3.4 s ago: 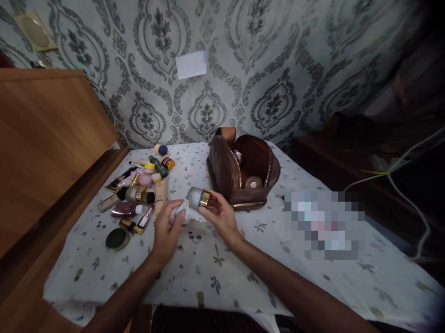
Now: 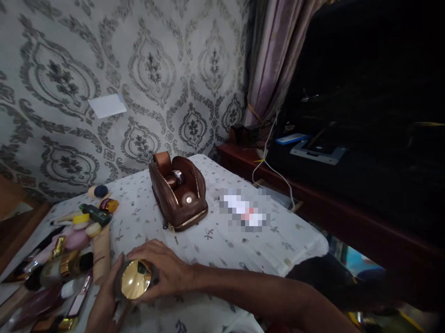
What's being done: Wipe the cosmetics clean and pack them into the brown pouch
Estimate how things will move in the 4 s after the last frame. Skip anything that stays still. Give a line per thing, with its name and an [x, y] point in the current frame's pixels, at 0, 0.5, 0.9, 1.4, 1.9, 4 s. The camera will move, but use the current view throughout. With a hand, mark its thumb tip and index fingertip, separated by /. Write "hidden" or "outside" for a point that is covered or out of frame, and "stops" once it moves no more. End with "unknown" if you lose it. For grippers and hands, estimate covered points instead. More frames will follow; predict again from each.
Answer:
frosted glass jar with smooth gold lid: [136, 279] [133, 282] [140, 258] [140, 265] [153, 220] hidden
white wipe: [118, 298] [121, 287] [123, 278] [132, 254] [130, 282] [67, 275]
right hand: [128, 316]/[123, 262] [127, 315]/[124, 261] [134, 281]/[136, 252] [138, 284]/[135, 258] [144, 240]/[149, 203] [179, 203]/[176, 202]

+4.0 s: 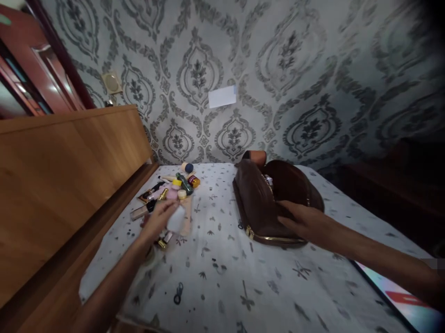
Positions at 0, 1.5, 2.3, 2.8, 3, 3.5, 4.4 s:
frosted glass jar with faceted gold lid: [165, 209] [165, 209] [165, 209] [166, 210] [165, 200] [219, 246] [224, 246]
white wipe: [176, 219] hidden hidden hidden hidden [187, 236] [211, 252]
small cream jar with dark blue lid: [188, 167] [181, 166] [178, 171] stops
left hand: [180, 204]/[179, 208] [183, 166]/[180, 165] [154, 203]/[154, 199] [164, 216]/[168, 206] [166, 210]/[166, 198] [191, 216]/[191, 215] [209, 244]/[213, 228]
right hand: [277, 215]/[272, 212] [225, 243]/[219, 245] [215, 247]/[214, 250] [199, 245]/[196, 248] [201, 245]/[198, 242] [209, 260]/[217, 236] [214, 260]/[219, 238]

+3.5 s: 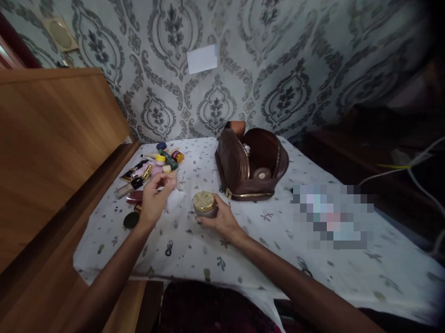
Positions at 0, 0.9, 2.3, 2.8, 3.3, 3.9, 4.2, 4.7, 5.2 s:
frosted glass jar with faceted gold lid: [204, 204] [208, 204] [208, 217] [203, 206] [207, 205] [211, 202] [214, 198] stops
white wipe: [174, 199] [197, 210] [211, 207] [196, 201] [193, 203] [199, 207] [207, 207] [207, 212] [198, 206]
left hand: [176, 181]/[177, 181] [195, 204]/[198, 191] [212, 206]/[216, 196] [200, 200]/[203, 190] [194, 198]/[198, 197] [193, 201]/[200, 196] [208, 213]/[210, 202] [202, 212]/[213, 210] [199, 205]/[204, 202]
right hand: [195, 216]/[201, 198] [199, 216]/[204, 199] [202, 222]/[203, 203] [199, 220]/[200, 202] [209, 203]/[204, 198] [214, 193]/[209, 197] [218, 191]/[212, 195] [219, 188]/[207, 196] [219, 189]/[208, 196]

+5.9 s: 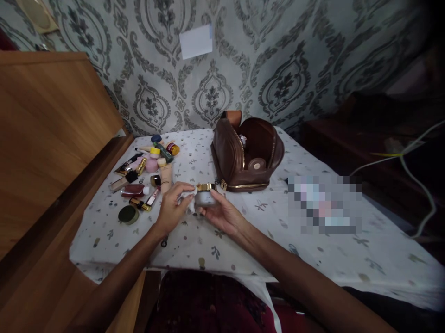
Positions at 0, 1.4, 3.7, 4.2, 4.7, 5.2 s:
frosted glass jar with faceted gold lid: [204, 194] [205, 189] hidden hidden [248, 156] [250, 156]
white wipe: [191, 199] [197, 212] [180, 190] [179, 192] [180, 193] [183, 195]
left hand: [192, 195]/[195, 192] [198, 200]/[192, 197] [191, 184]/[189, 184] [188, 188]/[186, 185] [191, 187]/[188, 185] [195, 184]/[192, 186]

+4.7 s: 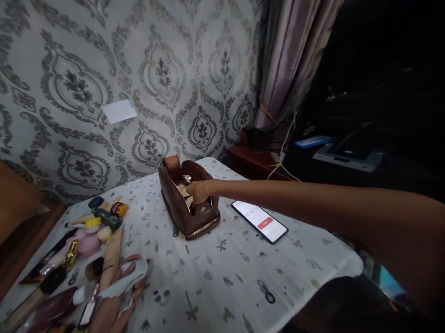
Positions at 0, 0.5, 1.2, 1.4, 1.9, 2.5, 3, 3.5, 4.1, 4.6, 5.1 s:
white wipe: [126, 280] [128, 285] [59, 283] [54, 263] [66, 273] [84, 288] [119, 310] [114, 292] [120, 275] [119, 285] [118, 295]
pink jar: [88, 244] [88, 244] [88, 244] [88, 244] [89, 244] [102, 248] [139, 261] [139, 268] [142, 270] [143, 263] [140, 276]
left hand: [138, 266]/[138, 258] [141, 261]/[142, 259] [60, 288]/[78, 276] [60, 265]/[73, 256] [92, 247]/[87, 237] [96, 258]/[102, 241] [124, 277]/[137, 259] [137, 282]/[131, 250] [138, 287]/[139, 262] [128, 295]/[137, 276] [137, 286]/[131, 256]
right hand: [185, 205]/[186, 199] [208, 224]/[206, 222] [118, 296]/[122, 301] [114, 296]/[121, 298] [121, 302]/[125, 305] [124, 285]/[130, 247] [125, 288]/[131, 246] [129, 292]/[131, 268] [134, 291]/[136, 265] [132, 286]/[142, 261] [131, 298]/[136, 273]

